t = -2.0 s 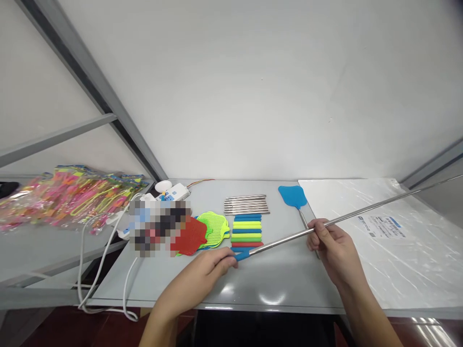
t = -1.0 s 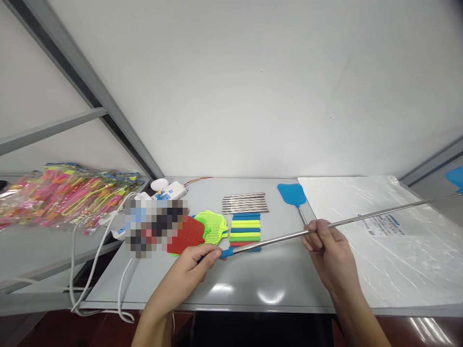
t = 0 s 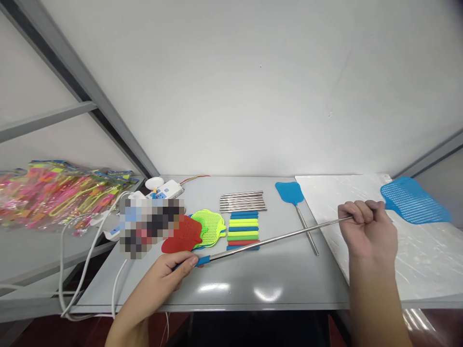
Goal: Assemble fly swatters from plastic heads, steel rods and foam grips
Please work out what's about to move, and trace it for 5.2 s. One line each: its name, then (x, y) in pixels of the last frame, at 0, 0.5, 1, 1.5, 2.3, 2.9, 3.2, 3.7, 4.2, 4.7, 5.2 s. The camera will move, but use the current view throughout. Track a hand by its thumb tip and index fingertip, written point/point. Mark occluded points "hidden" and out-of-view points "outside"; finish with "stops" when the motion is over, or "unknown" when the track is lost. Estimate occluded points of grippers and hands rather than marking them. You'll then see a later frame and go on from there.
blue fly swatter: (326, 225) (311, 221) (297, 221) (293, 226) (318, 205) (313, 209) stops
blue fly swatter: (297, 208) (297, 208) (297, 208) (297, 208) (297, 208) (297, 208) (297, 208) (293, 209) (299, 199) (332, 210) (357, 204)
blue foam grip: (250, 249) (250, 249) (250, 249) (250, 249) (250, 249) (250, 249) (250, 249) (250, 249) (244, 249) (272, 260) (278, 240)
left hand: (197, 261)/(192, 276) (211, 249)/(206, 265) (220, 249)/(218, 263) (251, 243)/(255, 254) (316, 246)/(310, 226) (319, 253)/(314, 225) (316, 249)/(307, 223) (245, 272)/(250, 269) (233, 259)/(237, 250) (257, 261)/(265, 254) (279, 240)/(283, 244)
right hand: (383, 199)/(384, 210) (337, 206)/(311, 199) (346, 200)/(344, 190) (322, 210)/(311, 198) (319, 217)/(318, 211) (314, 222)/(314, 210) (318, 222)/(319, 212) (301, 229)/(309, 234) (303, 226)/(305, 232) (300, 234)/(299, 235) (315, 224)/(312, 224)

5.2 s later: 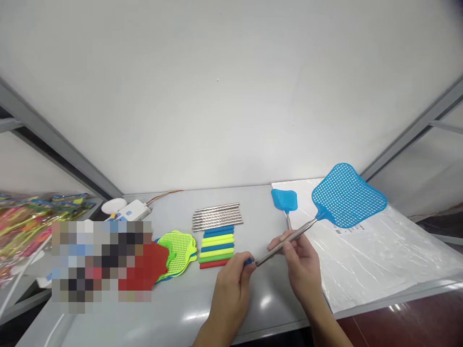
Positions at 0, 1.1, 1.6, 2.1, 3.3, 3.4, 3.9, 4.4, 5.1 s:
blue fly swatter: (315, 221) (294, 216) (294, 218) (276, 209) (270, 220) (269, 220) (270, 224) stops
blue foam grip: (248, 262) (261, 255) hidden hidden (281, 254) (281, 255) (277, 263) stops
red swatter head: (145, 266) (145, 266) (145, 266) (145, 266) (145, 266) (145, 266) (145, 266) (146, 276) (187, 308)
left hand: (251, 262)/(256, 264) (266, 254)/(268, 264) (275, 247)/(277, 262) (275, 231)/(275, 232) (287, 262)/(283, 252) (287, 262)/(282, 252) (175, 291)/(182, 280) (139, 305)/(147, 283) (182, 343)/outside
right hand: (284, 241)/(282, 240) (284, 207)/(276, 212) (286, 212)/(280, 225) (284, 224)/(280, 219) (287, 242)/(283, 234) (287, 242)/(284, 234) (223, 208)/(224, 211) (212, 210)/(216, 211) (210, 213)/(209, 205)

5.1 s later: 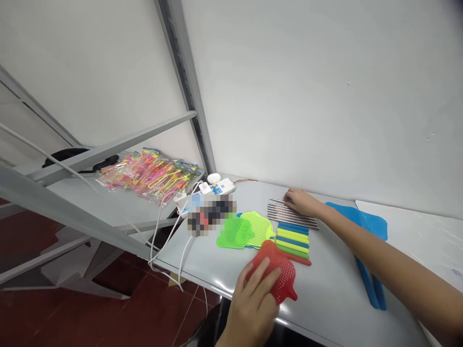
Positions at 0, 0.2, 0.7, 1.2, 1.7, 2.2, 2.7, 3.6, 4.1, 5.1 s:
red swatter head: (273, 271) (265, 278) (260, 277) (284, 265) (284, 265) (284, 265) (284, 265) (284, 265) (285, 294) (394, 237)
telescopic steel rod: (282, 201) (292, 189) (313, 269) (388, 303) (409, 343) hidden outside (281, 306) (251, 267) (334, 257)
red foam grip: (297, 259) (297, 259) (288, 257) (371, 281) (347, 308) outside outside (273, 323) hidden hidden
left hand: (275, 294)/(276, 310) (275, 304)/(280, 319) (280, 308)/(285, 303) (313, 298)/(314, 286) (351, 325)/(354, 315) outside outside (281, 321)/(289, 326) (247, 283)/(254, 286) (327, 268)/(330, 269)
right hand: (284, 204)/(282, 197) (295, 193)/(293, 191) (301, 262)/(298, 262) (371, 298)/(373, 289) (365, 322)/(361, 319) unknown

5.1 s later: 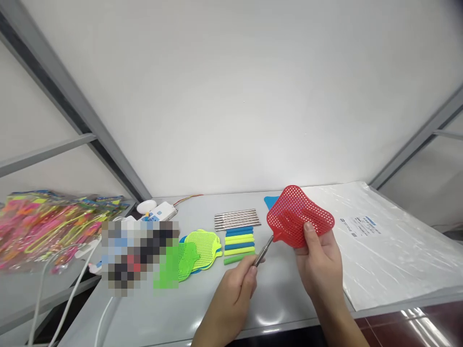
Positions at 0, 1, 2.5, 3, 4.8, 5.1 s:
red swatter head: (299, 217) (297, 213) (291, 217) (280, 222) (404, 154) (403, 191)
telescopic steel rod: (263, 253) (266, 256) (273, 273) (273, 282) (294, 246) (301, 245)
red foam grip: hidden hidden outside (268, 338) (193, 333) (165, 318)
left hand: (257, 266)/(265, 264) (260, 271)/(265, 268) (264, 277)/(274, 298) (274, 259)/(281, 276) (203, 333)/outside (147, 306)/(153, 318)
right hand: (310, 222)/(310, 205) (307, 214)/(304, 201) (282, 235)/(276, 232) (275, 254)/(266, 252) (333, 205)/(327, 207) (331, 212)/(340, 224)

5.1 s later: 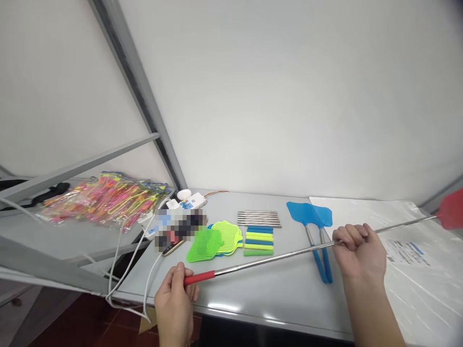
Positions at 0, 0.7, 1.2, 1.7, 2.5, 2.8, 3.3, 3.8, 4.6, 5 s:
red swatter head: (453, 209) (336, 218) (294, 213) (303, 208) (308, 216) (321, 216) (321, 204) (311, 209) (309, 212) (309, 212)
telescopic steel rod: (322, 246) (262, 241) (243, 229) (258, 224) (269, 227) (288, 231) (325, 224) (317, 228) (313, 233) (313, 233)
red foam grip: (198, 278) (150, 264) (192, 240) (207, 239) (241, 235) (264, 242) (327, 254) (328, 264) (324, 264) hidden
left hand: (187, 264)/(189, 276) (123, 259)/(133, 266) (172, 239)/(183, 247) (169, 239)/(181, 243) (212, 226)/(230, 233) (243, 232)/(256, 242) (335, 257)/(326, 238) (291, 252)/(293, 246) (209, 262)/(207, 244) (246, 270)/(253, 260)

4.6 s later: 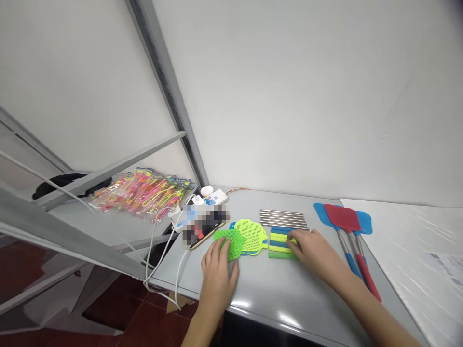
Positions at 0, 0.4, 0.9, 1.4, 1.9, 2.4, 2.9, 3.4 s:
green foam grip: (282, 255) (285, 255) (287, 263) (292, 263) (309, 269) (310, 270) (311, 272) (304, 267)
telescopic steel rod: hidden (279, 210) (279, 206) (332, 224) (368, 245) (365, 249) (368, 254) (343, 245)
left hand: (234, 259)/(232, 241) (274, 272)/(280, 262) (276, 269)/(279, 261) (291, 267)/(292, 262) (315, 271)/(319, 271) (315, 272)/(323, 270) (315, 273)/(325, 274) (313, 266)/(313, 253)
right hand: (291, 237)/(291, 243) (275, 207)/(275, 209) (274, 207)/(274, 203) (330, 213)/(333, 213) (421, 221)/(387, 258) (398, 227)/(363, 264) (410, 233)/(366, 271) (351, 218)/(348, 236)

